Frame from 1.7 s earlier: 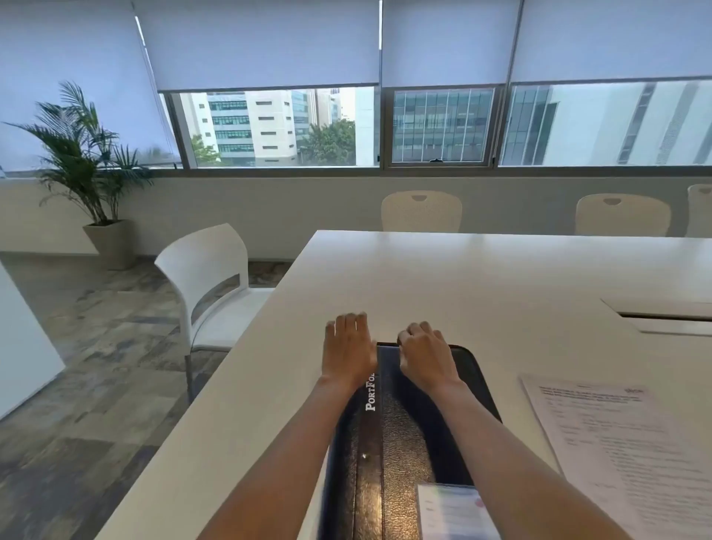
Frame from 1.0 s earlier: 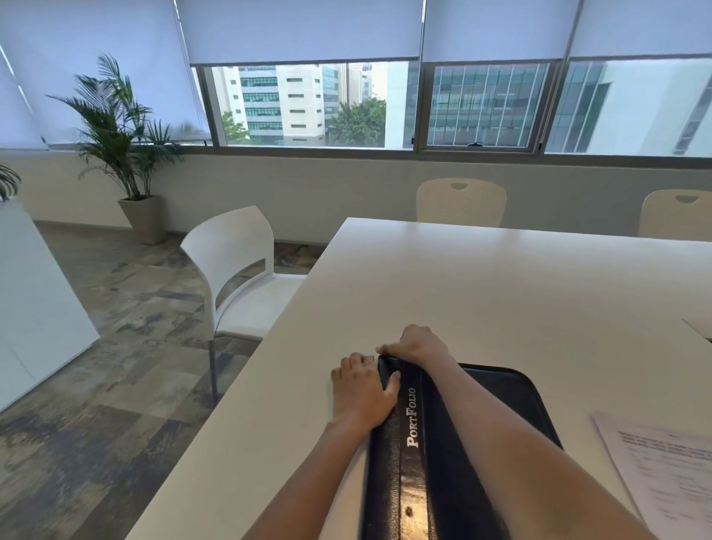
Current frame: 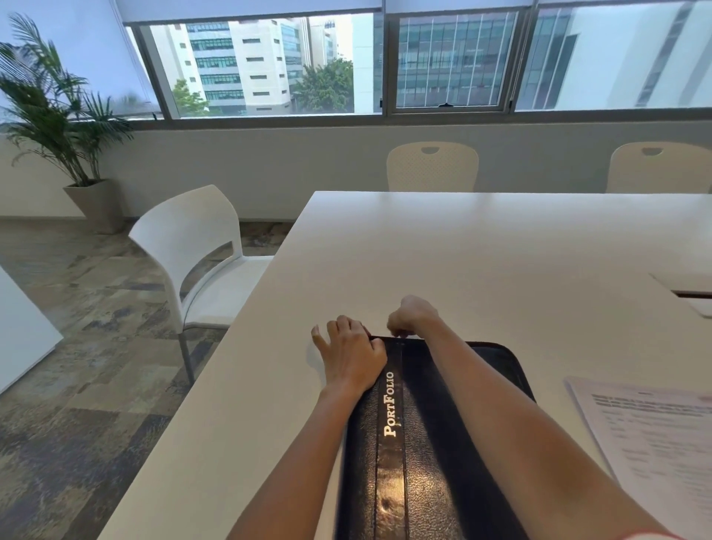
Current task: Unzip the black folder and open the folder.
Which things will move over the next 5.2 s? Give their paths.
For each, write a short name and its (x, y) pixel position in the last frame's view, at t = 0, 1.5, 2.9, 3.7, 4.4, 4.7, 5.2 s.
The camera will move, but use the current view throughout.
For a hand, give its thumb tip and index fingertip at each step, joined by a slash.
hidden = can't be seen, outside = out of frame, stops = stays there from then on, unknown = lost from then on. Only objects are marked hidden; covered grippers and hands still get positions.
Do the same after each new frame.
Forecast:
black zippered portfolio folder: (439, 468) (461, 480) (460, 477) (471, 480) stops
left hand: (373, 336)/(360, 335) (473, 336)/(450, 336) (605, 481)/(563, 466) outside outside outside outside
right hand: (399, 330)/(401, 328) (551, 422)/(547, 426) outside outside outside outside outside

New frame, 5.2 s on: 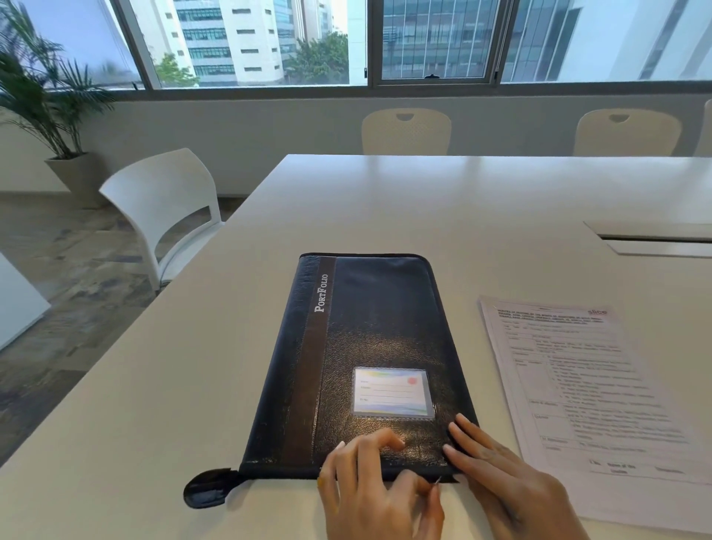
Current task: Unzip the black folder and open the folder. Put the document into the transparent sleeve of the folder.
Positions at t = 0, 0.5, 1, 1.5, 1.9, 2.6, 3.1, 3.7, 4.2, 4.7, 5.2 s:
black zippered portfolio folder: (362, 351) (362, 351) (362, 352) (363, 349) (367, 345) (285, 345) (267, 350) stops
printed paper document: (595, 395) (595, 395) (595, 395) (595, 395) (595, 395) (595, 395) (595, 395) (595, 395) (595, 395) (572, 399) (595, 403)
left hand: (437, 499)/(415, 509) (287, 508)/(270, 498) (219, 516)/(207, 519) (348, 479)/(329, 417) (424, 460)/(408, 381) (136, 332)/(105, 293) (60, 399)/outside (77, 421)/(55, 399) (188, 357)/(164, 320) (523, 405)/(493, 361) (521, 418)/(492, 371)
right hand: (456, 478)/(440, 450) (469, 468)/(437, 417) (457, 470)/(441, 449) (461, 435)/(470, 402) (475, 400)/(478, 380) (302, 366)/(306, 325) (308, 395)/(322, 358) (310, 398)/(319, 359) (431, 396)/(454, 363) (632, 387)/(697, 400) (638, 379)/(673, 402)

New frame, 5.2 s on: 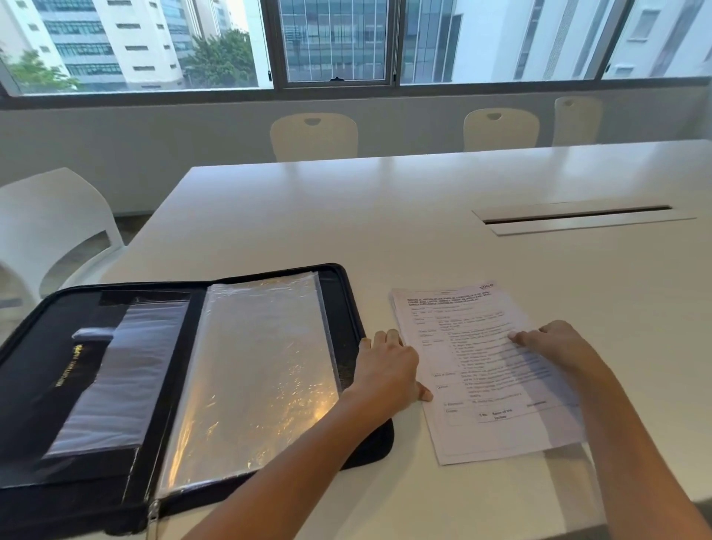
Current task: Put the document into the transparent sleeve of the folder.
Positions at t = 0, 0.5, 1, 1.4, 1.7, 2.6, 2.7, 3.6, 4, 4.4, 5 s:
black zippered portfolio folder: (184, 384) (184, 384) (184, 384) (184, 384) (184, 384) (185, 382) (185, 382) (189, 365) (198, 344) (199, 340) (221, 329)
printed paper document: (481, 365) (493, 312) (504, 237) (503, 258) (454, 220) (455, 242) (458, 245) (412, 253) (397, 258) (401, 265) (430, 269)
left hand: (428, 391)/(403, 356) (430, 295)/(408, 283) (425, 244)/(439, 233) (422, 256)/(436, 246) (393, 236)/(404, 227) (367, 292)/(312, 285) (370, 304)/(314, 290) (372, 402)/(358, 351) (335, 443)/(345, 383) (324, 433)/(330, 385) (329, 337)/(320, 346)
right hand: (511, 338)/(535, 352) (541, 307)/(533, 292) (544, 258)/(537, 235) (522, 290)/(514, 265) (524, 286)/(514, 265) (476, 288)/(481, 273) (477, 290)/(484, 275) (440, 295)/(447, 279) (426, 301)/(434, 284) (429, 309)/(440, 290) (456, 310)/(464, 288)

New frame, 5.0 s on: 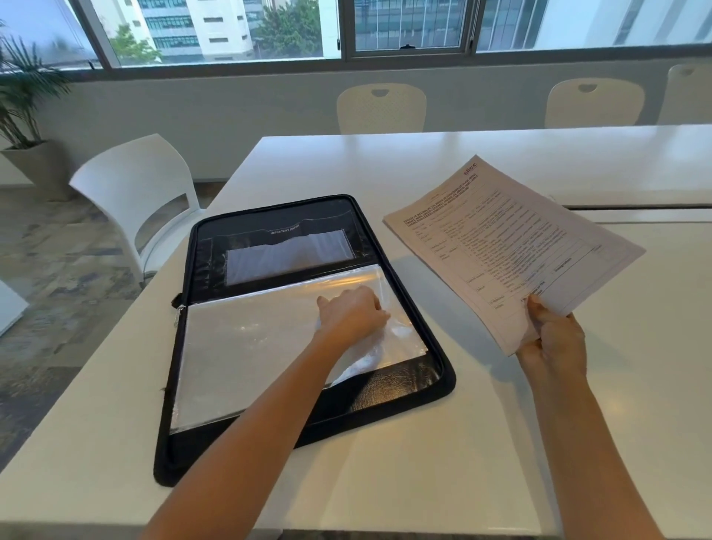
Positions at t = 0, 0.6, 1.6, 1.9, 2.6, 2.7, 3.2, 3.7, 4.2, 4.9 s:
printed paper document: (506, 249) (513, 246) (494, 286) (488, 275) (477, 278) (479, 273) (478, 269) (466, 281) (401, 301) (345, 324)
left hand: (388, 309)/(378, 316) (384, 302)/(373, 305) (382, 286)/(370, 290) (367, 259)/(364, 268) (421, 326)/(387, 301) (419, 354)/(389, 305) (412, 353)/(412, 326) (419, 366)/(424, 346) (424, 357)/(426, 344) (424, 353)/(426, 339)
right hand: (526, 297)/(538, 275) (547, 276)/(547, 258) (552, 309)/(546, 296) (551, 295)/(536, 291) (527, 282)/(511, 275) (527, 280)/(511, 272) (530, 268)/(512, 262) (514, 279)/(498, 274) (456, 301)/(448, 290) (434, 296)/(433, 294)

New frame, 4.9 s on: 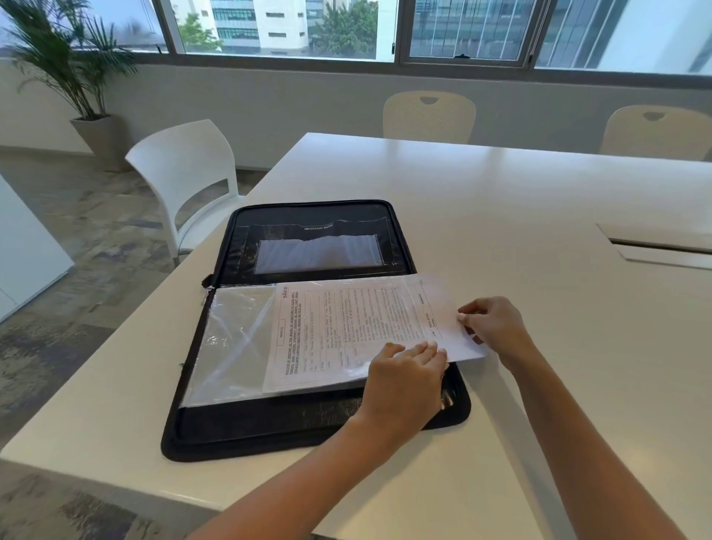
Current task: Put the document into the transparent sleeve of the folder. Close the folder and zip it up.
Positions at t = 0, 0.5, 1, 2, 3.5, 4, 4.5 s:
black zippered portfolio folder: (314, 287) (314, 287) (314, 287) (308, 287) (292, 303) (305, 310) (277, 301)
printed paper document: (367, 331) (310, 338) (369, 321) stops
left hand: (443, 372)/(447, 358) (442, 372)/(445, 363) (440, 392)/(452, 371) (349, 335)/(356, 311) (365, 314)/(345, 275) (210, 255)/(182, 262) (204, 163)/(208, 175)
right hand: (460, 315)/(459, 313) (403, 308)/(406, 325) (423, 341)/(424, 326) (468, 363)/(475, 355) (412, 306)/(413, 284) (409, 308)/(411, 285) (360, 266)/(361, 246)

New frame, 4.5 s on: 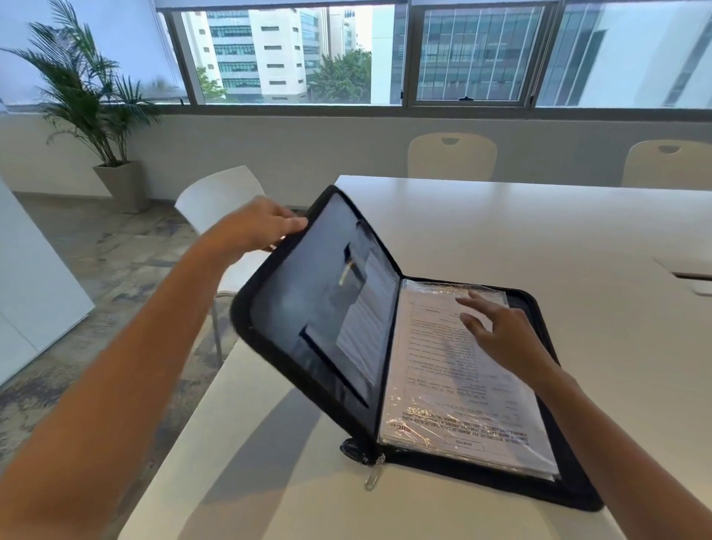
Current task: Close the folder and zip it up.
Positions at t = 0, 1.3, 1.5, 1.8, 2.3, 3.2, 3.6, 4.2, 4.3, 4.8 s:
black zippered portfolio folder: (392, 356) (481, 372) (484, 371) (484, 371) (481, 374) (484, 369) (482, 375) (482, 377) (481, 378) (474, 376)
left hand: (313, 220)/(312, 231) (495, 385)/(488, 349) (479, 372)/(480, 345) (422, 391)/(415, 368) (371, 469)/(385, 459) (357, 442)/(373, 451) (501, 404)/(496, 391) (607, 403)/(583, 396) (606, 402)/(582, 393) (602, 397)/(578, 387)
right hand: (460, 315)/(456, 294) (511, 376)/(538, 362) (485, 397)/(509, 374) (435, 446)/(448, 417) (370, 489)/(396, 497) (598, 517)/(595, 521) (616, 518)/(615, 510) (616, 504)/(628, 505) (616, 477)/(625, 480) (557, 326)/(563, 331)

